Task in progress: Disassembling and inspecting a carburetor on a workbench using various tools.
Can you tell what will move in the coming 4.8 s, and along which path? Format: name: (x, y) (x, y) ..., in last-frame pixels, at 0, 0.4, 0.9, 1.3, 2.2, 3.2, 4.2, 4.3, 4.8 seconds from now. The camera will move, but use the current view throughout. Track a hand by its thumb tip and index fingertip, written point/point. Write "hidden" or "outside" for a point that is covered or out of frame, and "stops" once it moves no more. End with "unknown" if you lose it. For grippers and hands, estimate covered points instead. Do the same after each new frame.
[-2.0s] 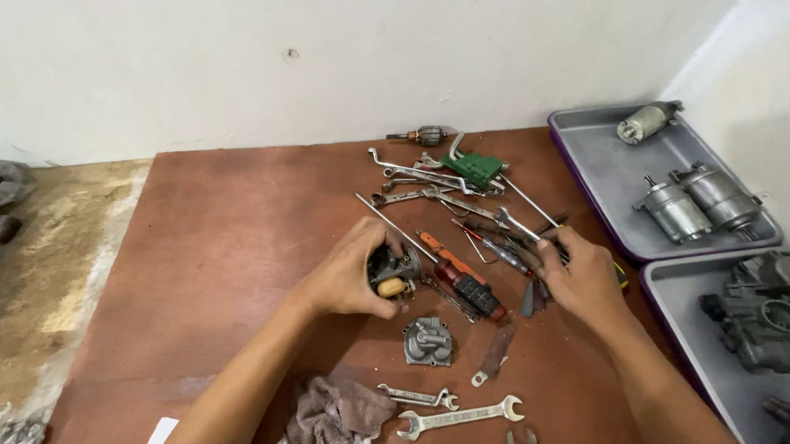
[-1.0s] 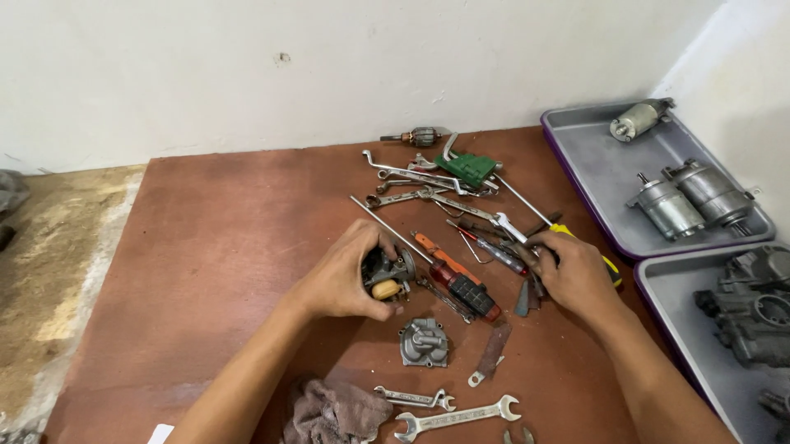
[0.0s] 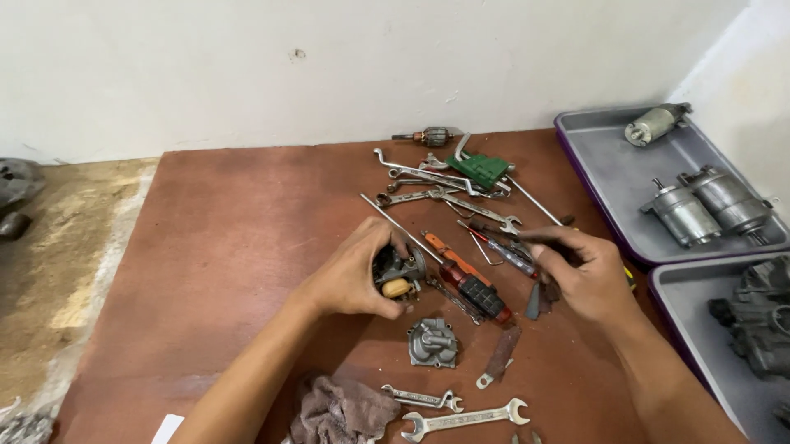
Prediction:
carburetor body with yellow float: (397, 271) (399, 270) (410, 256) (406, 257) (403, 268) (408, 273) (423, 293) (426, 299) (432, 299)
wooden-handled pick tool: (543, 250) (507, 255) (522, 209) (474, 189) (465, 222) (471, 244) (497, 297) (496, 303) (507, 308)
left hand: (399, 313)/(401, 256) (398, 312)/(401, 254) (413, 290)/(412, 238) (410, 293)/(410, 239) (401, 305)/(407, 249) (404, 313)/(410, 255) (415, 323)/(428, 276) (413, 332)/(431, 280) (422, 324)/(435, 278)
right hand: (534, 253)/(528, 235) (489, 276)/(475, 244) (502, 228)/(497, 234) (461, 216)/(452, 191) (445, 241)/(446, 225) (449, 263)/(442, 261) (472, 316)/(464, 302) (471, 322)/(463, 307) (471, 319)/(469, 304)

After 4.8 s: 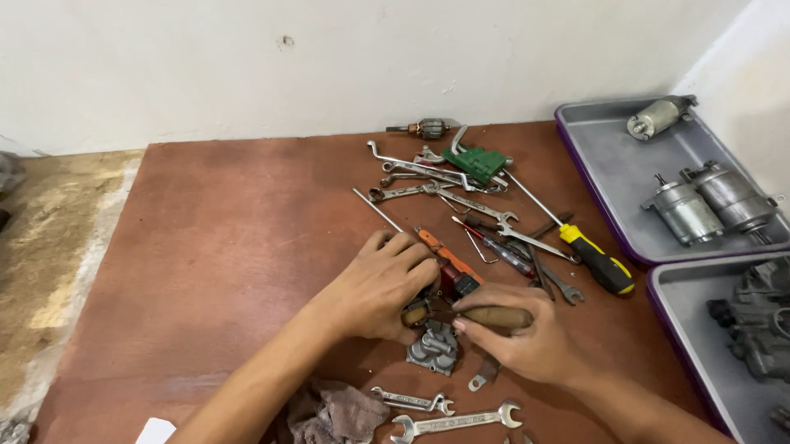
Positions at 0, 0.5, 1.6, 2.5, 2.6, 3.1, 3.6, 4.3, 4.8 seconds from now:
carburetor body with yellow float: (420, 303) (375, 261) (363, 254) stops
wooden-handled pick tool: (496, 317) (460, 285) (435, 285) (441, 293) stops
left hand: (410, 328)/(423, 282) (372, 281)/(381, 244) (377, 277)/(386, 248) stops
right hand: (459, 327)/(458, 312) (440, 291)/(435, 268) (438, 294)/(434, 280) (429, 293)/(426, 284) stops

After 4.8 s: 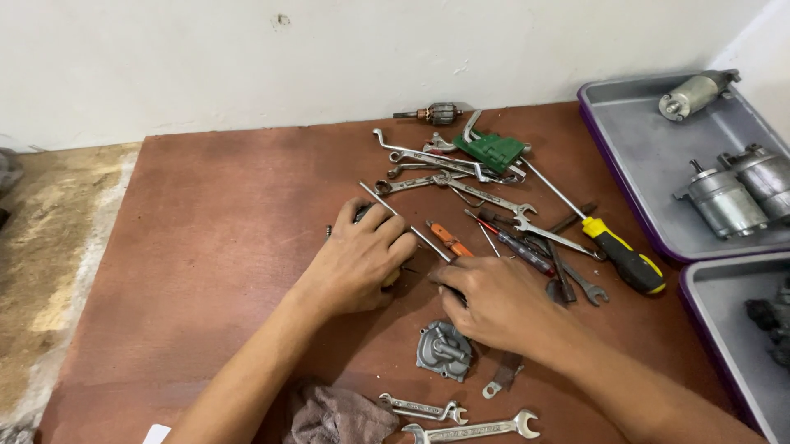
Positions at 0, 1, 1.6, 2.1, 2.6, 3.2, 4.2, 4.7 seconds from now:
carburetor body with yellow float: (373, 252) (371, 241) (375, 247) (378, 240) (355, 240) (357, 241) (354, 241) (379, 250)
wooden-handled pick tool: (454, 292) hidden (443, 285) (438, 276) (445, 270) (445, 263) (443, 261) (481, 220)
left hand: (391, 272)/(396, 248) (389, 270)/(398, 251) (410, 305)/(405, 249) (418, 287)/(419, 261) (413, 298)/(427, 256) (424, 276)/(421, 262) (437, 276)/(443, 259) (424, 262)/(424, 207)
right hand: (441, 291)/(441, 286) (448, 286)/(450, 286) (430, 287)/(411, 233) (416, 288)/(399, 216) (433, 283)/(411, 208) (439, 280)/(410, 215) (461, 239)/(461, 161) (469, 237)/(468, 208)

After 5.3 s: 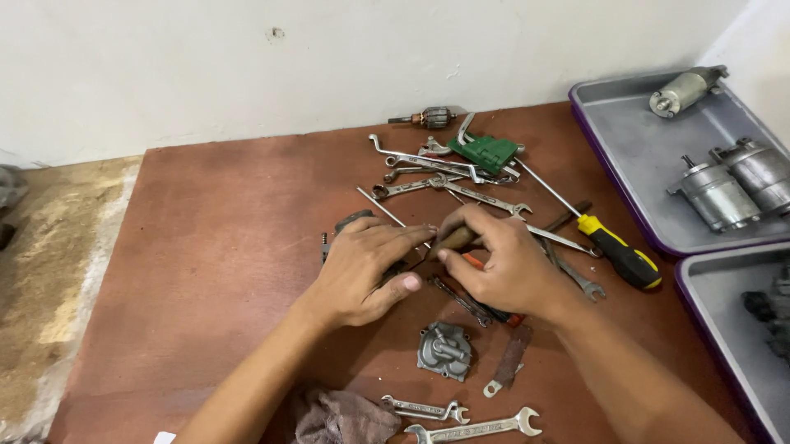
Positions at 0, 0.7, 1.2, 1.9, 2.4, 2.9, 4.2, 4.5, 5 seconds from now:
carburetor body with yellow float: (363, 244) (376, 243) (331, 230) stops
wooden-handled pick tool: (456, 239) (458, 238) (475, 243) (426, 257) (383, 259) hidden hidden hidden (371, 230)
left hand: (418, 284)/(430, 233) (411, 253)/(409, 213) (320, 182)/(336, 202) (315, 184)/(344, 188) (311, 189)/(341, 191) stops
right hand: (446, 259)/(441, 236) (444, 257)/(445, 239) (457, 254)/(467, 248) (408, 269)/(411, 251) (386, 260)/(374, 265) (383, 235)/(341, 229) (344, 273)/(330, 234) (340, 270)/(335, 229) (359, 250)/(360, 221)

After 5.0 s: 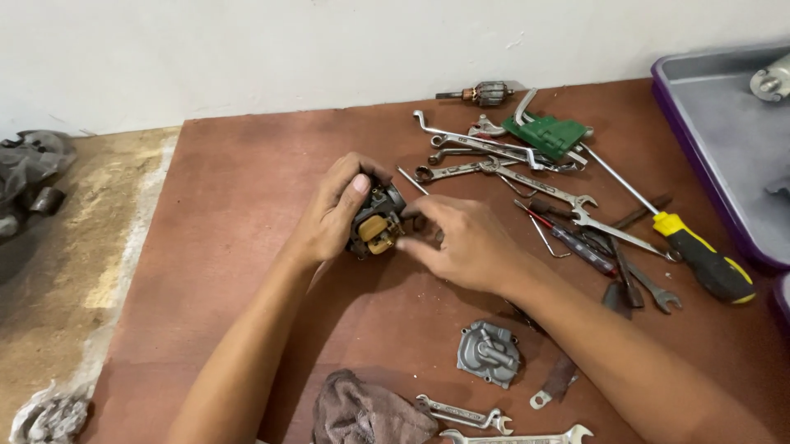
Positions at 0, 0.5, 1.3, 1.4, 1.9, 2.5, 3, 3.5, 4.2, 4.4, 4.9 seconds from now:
carburetor body with yellow float: (377, 220) (378, 223) (376, 222) (378, 226) (390, 236) (390, 238) (392, 242) (410, 256) (416, 251) stops
wooden-handled pick tool: (420, 223) (415, 216) (450, 212) (463, 203) (460, 205) (445, 230) (441, 232) (461, 249) (472, 261) (472, 260) (470, 245)
left hand: (364, 179)/(388, 179) (366, 187)/(389, 183) (373, 203)/(390, 186) (382, 215)/(394, 195) (405, 250)/(409, 230) (411, 253)/(406, 233) (416, 257)/(408, 238) (442, 278)/(429, 255) (429, 278)/(436, 261) (443, 280)/(429, 268) (441, 272)/(430, 265)
right hand: (406, 244)/(409, 213) (389, 265)/(411, 214) (435, 230)/(432, 202) (462, 220)/(448, 195) (448, 235)/(440, 202) (434, 259)/(427, 229) (433, 259)/(423, 231) (460, 273)/(446, 254) (471, 284)/(459, 259) (470, 276)/(458, 262) (502, 259)/(481, 215)

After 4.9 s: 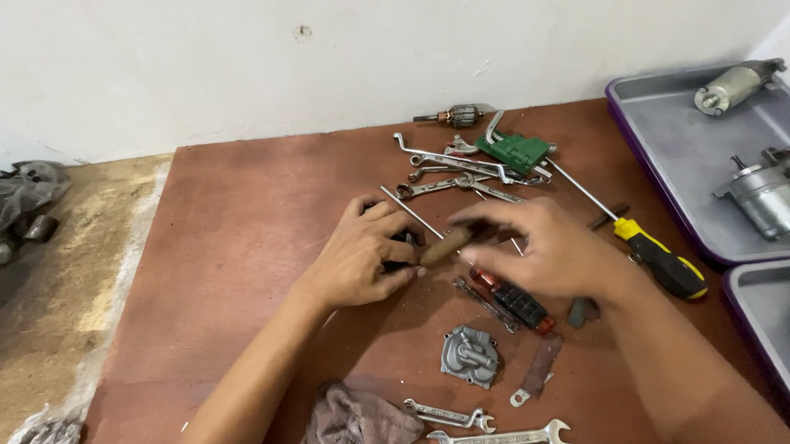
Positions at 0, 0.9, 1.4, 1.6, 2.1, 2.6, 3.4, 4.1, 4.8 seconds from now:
silver combination wrench: (500, 194) (500, 194) (500, 194) (500, 194) (500, 194) (500, 194) (500, 194) (496, 195) (493, 173)
right hand: (471, 257)/(451, 217) (436, 270)/(428, 242) (436, 268)/(430, 244) (436, 265)/(431, 243) (437, 267)/(429, 245) (447, 268)/(432, 234) (516, 231)/(519, 215) (522, 207)/(529, 207) (513, 192)/(524, 189)

